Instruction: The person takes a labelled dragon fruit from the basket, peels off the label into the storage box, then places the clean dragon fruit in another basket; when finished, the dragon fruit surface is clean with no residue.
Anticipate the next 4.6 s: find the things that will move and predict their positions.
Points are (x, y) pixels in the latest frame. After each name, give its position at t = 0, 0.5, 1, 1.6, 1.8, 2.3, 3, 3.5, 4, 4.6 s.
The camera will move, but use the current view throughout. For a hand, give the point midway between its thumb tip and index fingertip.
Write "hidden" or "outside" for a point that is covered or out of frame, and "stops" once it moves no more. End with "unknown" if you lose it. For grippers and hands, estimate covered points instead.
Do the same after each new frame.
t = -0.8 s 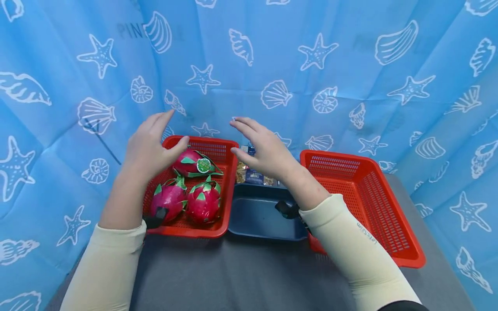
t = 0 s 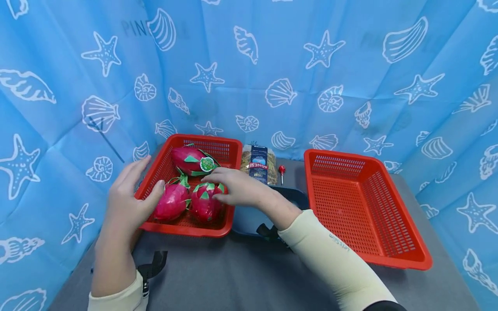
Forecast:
pink dragon fruit with green scales: (206, 202) (203, 205) (203, 206) (200, 200) (200, 195) (222, 201) (262, 252) (270, 278) (277, 289) (274, 291)
round green sticker label: hidden hidden hidden (204, 176) (207, 170) (235, 173) (278, 222) (283, 250) (287, 265) (287, 263)
left hand: (163, 170) (143, 196) (145, 206) (145, 206) (145, 206) (145, 206) (145, 206) (143, 205) stops
right hand: (213, 191) (207, 201) (209, 202) (214, 201) (216, 201) (240, 213) (278, 272) (285, 302) outside outside

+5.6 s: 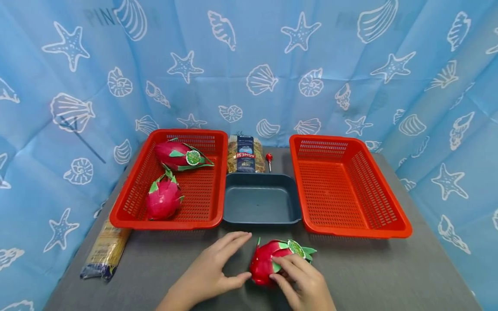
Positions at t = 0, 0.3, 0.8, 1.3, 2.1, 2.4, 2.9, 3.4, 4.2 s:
pink dragon fruit with green scales: (274, 260) (274, 259) (268, 260) (258, 260) (236, 254) stops
round green sticker label: (296, 249) (298, 250) (292, 249) (281, 252) (255, 244) (255, 242) (256, 219) (243, 186) (229, 198)
left hand: (258, 255) (278, 260) (276, 260) (260, 257) (233, 249) stops
right hand: (275, 269) (277, 265) (287, 260) (291, 246) (264, 244) (266, 242) (265, 219) (252, 186) (239, 198)

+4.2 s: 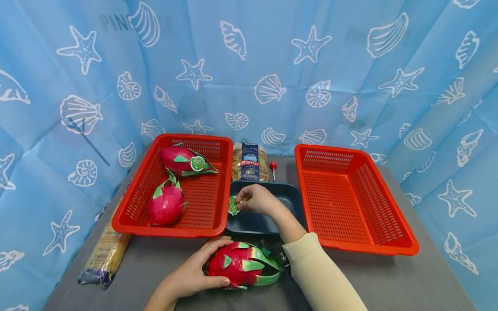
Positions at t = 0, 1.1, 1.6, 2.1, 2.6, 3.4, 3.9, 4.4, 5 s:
pink dragon fruit with green scales: (240, 264) (241, 264) (241, 264) (241, 265) (244, 267) (249, 253) (285, 215) (329, 209) (359, 216)
round green sticker label: (233, 206) (235, 218) stops
left hand: (236, 259) (236, 259) (236, 259) (236, 260) (240, 263) (238, 248) (275, 214) (323, 207) (360, 216)
right hand: (243, 206) (240, 213) (256, 203) (311, 198) (380, 191) (409, 217) (410, 223) stops

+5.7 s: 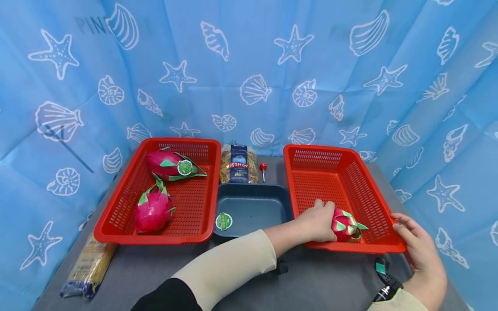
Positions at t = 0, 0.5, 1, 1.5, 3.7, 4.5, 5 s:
pink dragon fruit with green scales: (343, 225) (343, 224) (342, 221) (332, 221) stops
left hand: (341, 227) (341, 225) (343, 216) (327, 209) (110, 188) (119, 196) (120, 196)

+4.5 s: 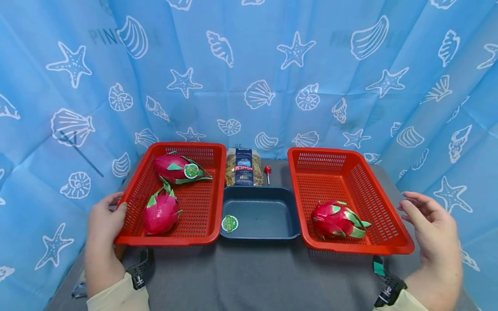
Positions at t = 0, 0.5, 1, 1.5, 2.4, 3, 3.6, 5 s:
pink dragon fruit with green scales: (162, 212) (162, 212) (162, 212) (162, 212) (152, 215) (161, 213) (168, 214) (211, 204)
right hand: (406, 198) (354, 183) (300, 190) (240, 196) (151, 209) (167, 208) (182, 212) (235, 205)

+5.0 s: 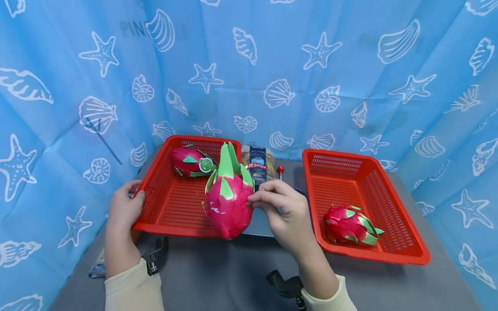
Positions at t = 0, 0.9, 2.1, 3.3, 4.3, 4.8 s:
pink dragon fruit with green scales: (229, 200) (275, 271) (269, 277) (268, 267) (259, 260) (261, 258)
left hand: (148, 186) (148, 187) (156, 189) (279, 277) (254, 249) (255, 247)
right hand: (255, 202) (302, 280) (285, 294) (270, 285) (290, 252) (292, 255)

